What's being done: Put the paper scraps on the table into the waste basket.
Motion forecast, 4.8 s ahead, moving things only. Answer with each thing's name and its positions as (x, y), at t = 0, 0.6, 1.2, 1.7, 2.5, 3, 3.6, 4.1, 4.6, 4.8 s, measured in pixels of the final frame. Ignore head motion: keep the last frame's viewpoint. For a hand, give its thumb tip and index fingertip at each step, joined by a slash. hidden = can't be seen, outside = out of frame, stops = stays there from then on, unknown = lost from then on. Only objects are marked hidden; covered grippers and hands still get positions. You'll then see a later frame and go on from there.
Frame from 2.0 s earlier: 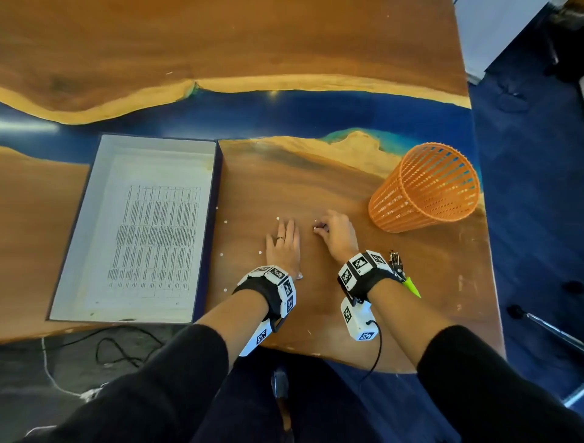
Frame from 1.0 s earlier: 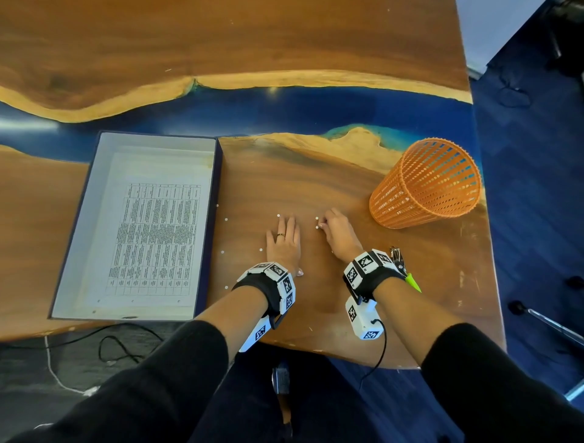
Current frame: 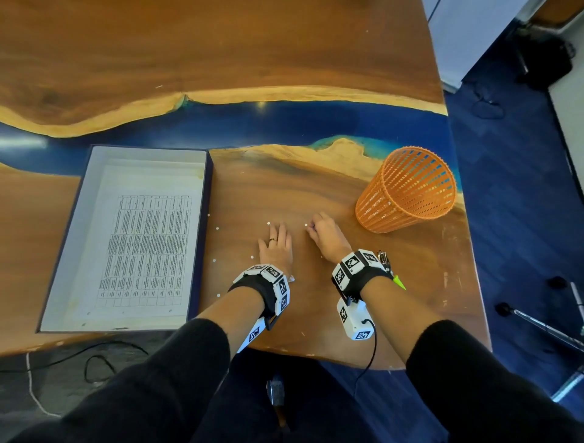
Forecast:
left hand: (293, 278)/(284, 226) (298, 265)/(296, 231) (293, 269)/(295, 239) (288, 269)/(293, 233) (292, 273)/(293, 227) (292, 274)/(293, 227) (296, 262)/(296, 231) (288, 261)/(293, 227) (282, 258)/(278, 216) (263, 277)/(247, 221)
right hand: (308, 226)/(312, 228) (384, 162)/(381, 165) (408, 181)/(409, 184) (351, 170)/(351, 169) (306, 223)/(309, 225) (308, 223)/(311, 223) (368, 162)/(370, 167) (407, 180)/(408, 177) (356, 152)/(356, 157) (295, 194)/(293, 194)

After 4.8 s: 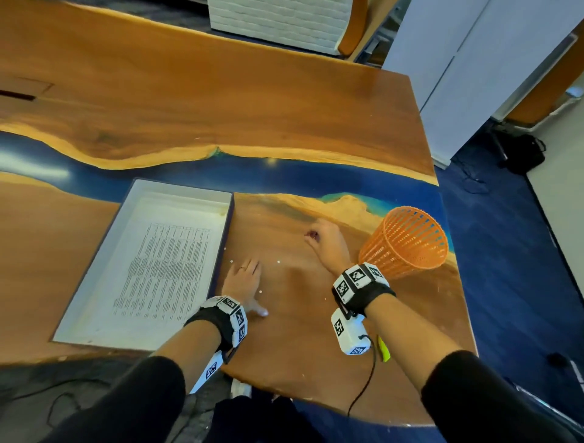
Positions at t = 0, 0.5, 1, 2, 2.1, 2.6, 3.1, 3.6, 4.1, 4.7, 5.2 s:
left hand: (269, 312)/(259, 257) (256, 337)/(253, 270) (258, 337)/(252, 269) (299, 341)/(312, 281) (299, 341)/(312, 282) (301, 340)/(312, 280) (258, 333)/(251, 268) stops
right hand: (307, 236)/(306, 237) (278, 263)/(278, 263) (279, 261)/(281, 263) (382, 210)/(382, 215) (406, 222)/(406, 225) (413, 223)/(412, 228) (284, 265)/(284, 267) (259, 295)/(261, 294) (262, 294)/(263, 295) (263, 295)/(263, 292) (264, 296)/(264, 299)

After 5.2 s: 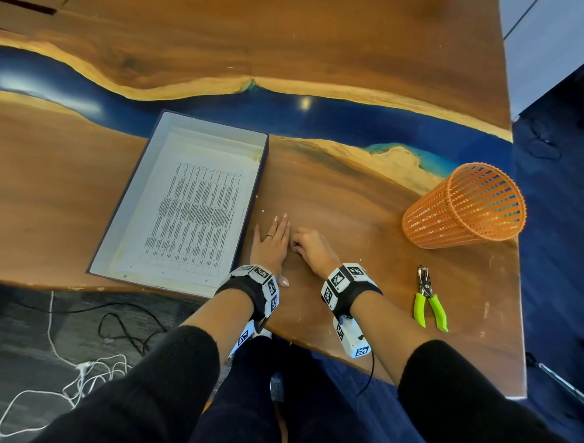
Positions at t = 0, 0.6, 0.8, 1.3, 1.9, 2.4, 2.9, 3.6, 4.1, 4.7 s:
shallow dark blue box with printed sheet: (184, 203) (184, 203) (184, 203) (184, 203) (184, 203) (184, 203) (184, 203) (181, 206) (170, 201) (170, 201)
left hand: (285, 285)/(285, 221) (286, 286)/(285, 221) (286, 286)/(284, 221) (286, 286)/(285, 221) (285, 286)/(285, 221) (329, 272)/(345, 230) (332, 277)/(351, 236) (281, 291)/(259, 229) (253, 288)/(235, 233) (251, 289)/(235, 234)
right hand: (297, 250)/(297, 253) (297, 248)/(298, 247) (297, 251)/(297, 249) (295, 249)/(297, 249) (304, 241)/(307, 245) (409, 188)/(409, 189) (480, 197)/(485, 192) (298, 231)/(298, 231) (259, 245)/(258, 244) (258, 241)/(261, 243)

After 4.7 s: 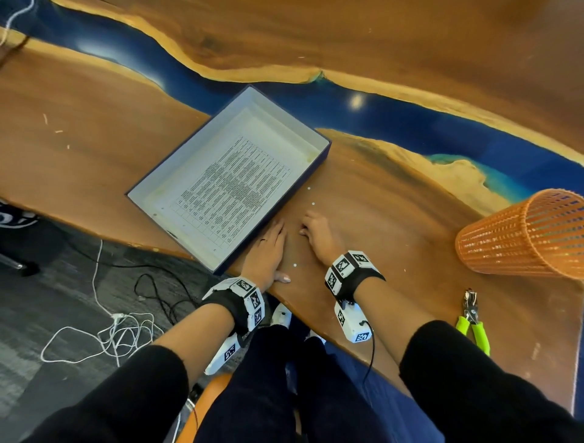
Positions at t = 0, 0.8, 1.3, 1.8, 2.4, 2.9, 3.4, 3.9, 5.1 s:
left hand: (291, 277)/(284, 221) (289, 280)/(283, 225) (292, 277)/(298, 250) (294, 269)/(291, 270) (291, 270)/(288, 271) (294, 267)/(290, 267) (394, 195)/(396, 190) (558, 229)/(564, 221) (315, 234)/(307, 222)
right hand: (304, 232)/(307, 235) (304, 233)/(309, 236) (310, 232)/(312, 233) (320, 235)/(319, 236) (322, 236)/(321, 237) (324, 238)/(322, 239) (439, 201)/(441, 203) (571, 239)/outside (335, 201)/(334, 200)

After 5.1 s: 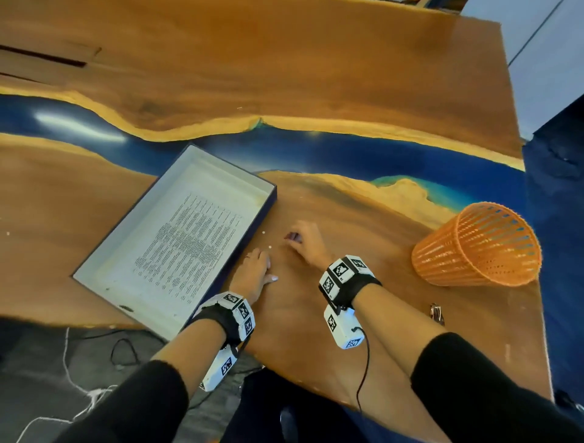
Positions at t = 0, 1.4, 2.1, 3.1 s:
shallow dark blue box with printed sheet: (179, 237) (179, 233) (184, 230) (188, 222)
left hand: (276, 277)/(266, 267) (270, 248)/(267, 243) (265, 247)/(264, 252) (433, 184)/(427, 190)
right hand: (289, 243)/(288, 241) (280, 231)/(281, 232) (291, 236)/(291, 237) (455, 196)/(459, 202)

